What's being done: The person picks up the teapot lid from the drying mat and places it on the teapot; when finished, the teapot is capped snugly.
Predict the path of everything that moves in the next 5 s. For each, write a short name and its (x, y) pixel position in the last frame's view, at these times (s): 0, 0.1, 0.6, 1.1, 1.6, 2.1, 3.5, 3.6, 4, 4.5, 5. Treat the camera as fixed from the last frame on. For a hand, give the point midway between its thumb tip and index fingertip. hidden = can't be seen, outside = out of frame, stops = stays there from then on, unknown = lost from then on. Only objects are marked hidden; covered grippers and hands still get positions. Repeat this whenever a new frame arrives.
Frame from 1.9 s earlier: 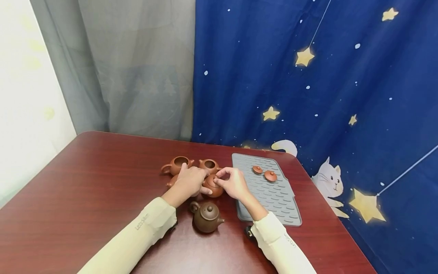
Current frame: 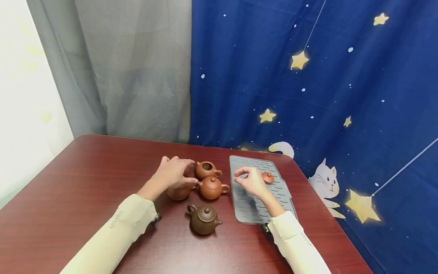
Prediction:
wide reddish-brown clay teapot lid: (268, 178) (268, 178) (268, 178) (268, 178) (268, 178) (266, 177) (255, 174) (254, 174) (241, 173) (230, 171) (218, 168)
left hand: (192, 173) (188, 169) (172, 163) (169, 167) stops
right hand: (231, 178) (233, 177) (245, 177) (256, 177) (263, 175) (266, 174) (256, 172) (253, 171) (240, 170) (229, 167) (217, 165)

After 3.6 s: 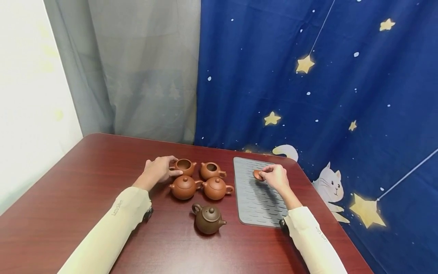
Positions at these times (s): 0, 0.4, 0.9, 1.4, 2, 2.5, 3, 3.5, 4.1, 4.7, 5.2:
wide reddish-brown clay teapot lid: (258, 175) (246, 174) (235, 171) (223, 168) (212, 164) (205, 162) (200, 163) (195, 163) (190, 162) (184, 163) (184, 164)
right hand: (257, 173) (244, 171) (233, 168) (222, 166) (210, 162) (203, 161) (197, 160) (192, 160) (187, 161) (181, 160) (181, 162)

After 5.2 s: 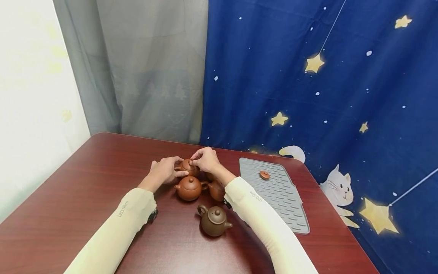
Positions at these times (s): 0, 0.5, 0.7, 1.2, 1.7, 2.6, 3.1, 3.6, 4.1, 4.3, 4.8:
left hand: (181, 168) (181, 167) (181, 167) (181, 167) (186, 162) (206, 167) stops
right hand: (186, 162) (187, 162) (190, 160) (205, 156) (219, 158) (246, 169) (256, 170) (260, 172) (261, 173) (260, 173) (254, 172)

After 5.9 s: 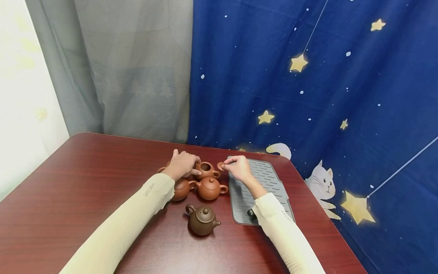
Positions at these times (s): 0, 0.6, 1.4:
small reddish-brown clay teapot lid: (222, 166) (211, 164) (205, 166)
right hand: (219, 166) (208, 164) (202, 166)

